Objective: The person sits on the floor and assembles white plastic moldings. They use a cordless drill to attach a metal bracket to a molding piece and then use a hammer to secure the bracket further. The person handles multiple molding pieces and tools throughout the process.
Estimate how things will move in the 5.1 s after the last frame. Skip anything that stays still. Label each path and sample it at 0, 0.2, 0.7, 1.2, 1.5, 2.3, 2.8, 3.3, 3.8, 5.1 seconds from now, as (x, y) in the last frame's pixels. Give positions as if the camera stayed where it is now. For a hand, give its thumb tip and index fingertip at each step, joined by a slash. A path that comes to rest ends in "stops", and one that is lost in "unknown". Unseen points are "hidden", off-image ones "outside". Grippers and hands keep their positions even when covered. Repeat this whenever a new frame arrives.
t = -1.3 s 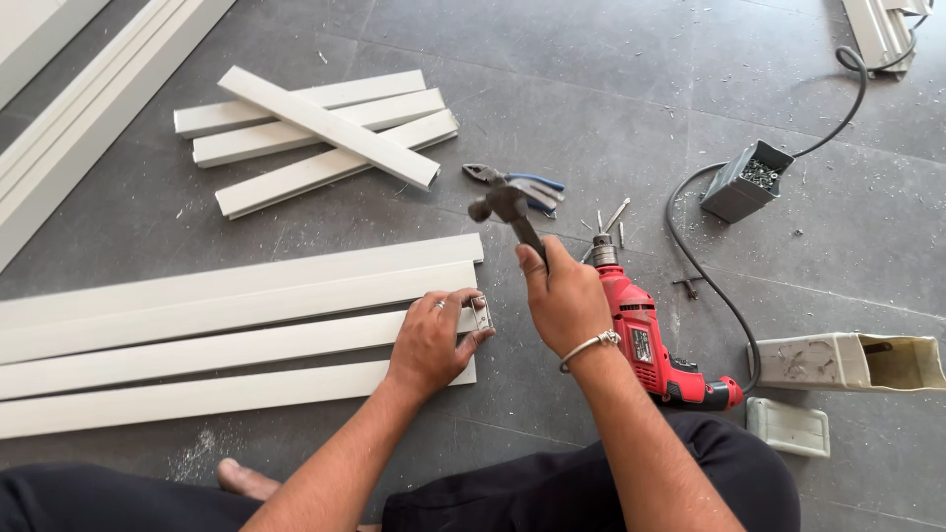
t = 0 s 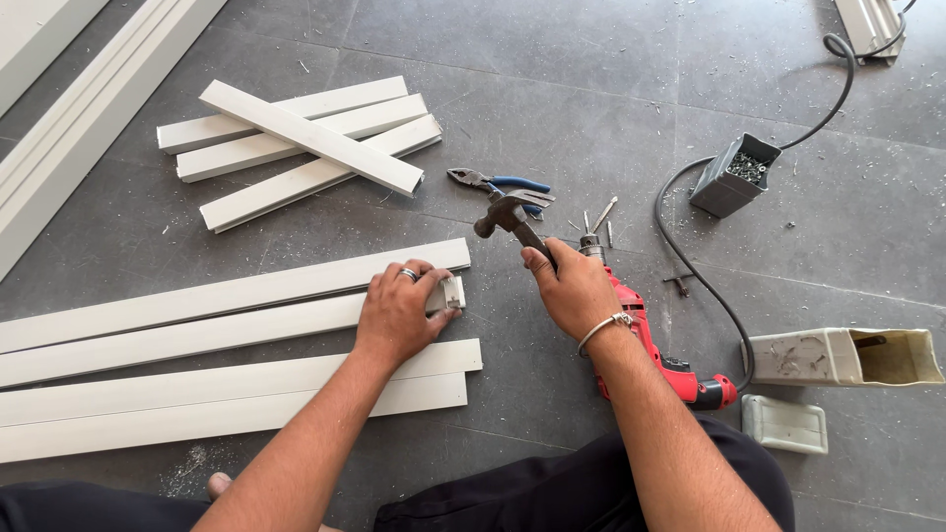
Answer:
claw hammer: (519, 228) (516, 228) (515, 232) (512, 240) (501, 267) (507, 233) (527, 218) (521, 222) (518, 223) (505, 223)
small metal bracket: (452, 293) (455, 300) (456, 298) (455, 298) (453, 299) (439, 299) (458, 247) stops
long white molding: (229, 330) (227, 334) (242, 333) (240, 333) (236, 333) (238, 351) stops
left hand: (455, 317)/(443, 278) (460, 324)/(452, 286) (463, 320)/(452, 283) (464, 319)/(452, 284) (461, 320)/(449, 284) (452, 320)/(438, 287) (467, 267)/(454, 232) stops
right hand: (526, 249)/(543, 269) (522, 249)/(537, 269) (519, 251)/(535, 271) (518, 260)/(536, 274) (510, 297)/(523, 291) (517, 257)/(532, 264) (531, 242)/(544, 252) (524, 242)/(537, 257) (522, 243)/(536, 257) (508, 245)/(529, 256)

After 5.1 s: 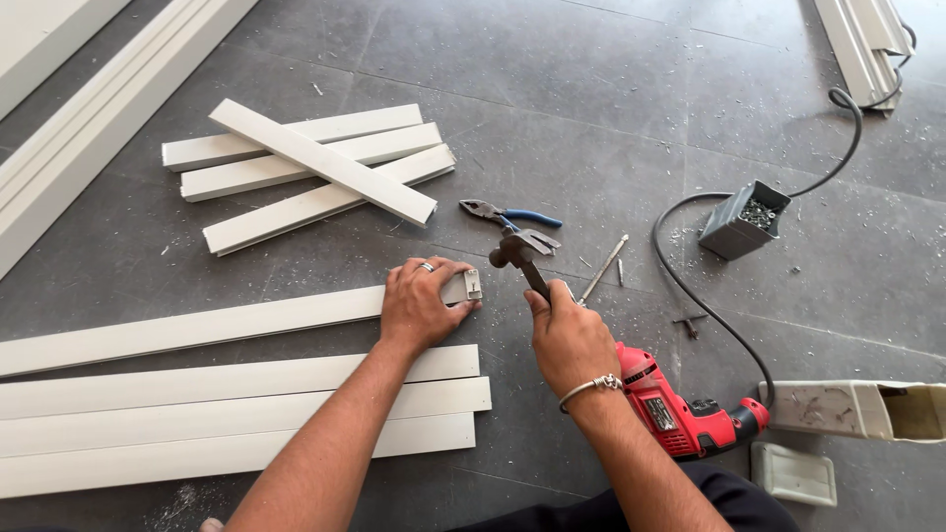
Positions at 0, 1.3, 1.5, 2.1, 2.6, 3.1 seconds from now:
claw hammer: (528, 266) (525, 258) (509, 272) (528, 274) (538, 280) (539, 289)
small metal bracket: (470, 285) (474, 283) (473, 283) (434, 251) (355, 337) (526, 345)
left hand: (477, 308)/(465, 269) (482, 305)/(466, 269) (480, 305)/(462, 268) (454, 267)/(431, 239) (375, 356)/(353, 315) (428, 446)/(398, 343)
right hand: (532, 290)/(551, 301) (533, 295)/(548, 295) (512, 306)/(531, 303) (535, 309)/(549, 307) (529, 319)/(552, 300) (514, 364)/(527, 337)

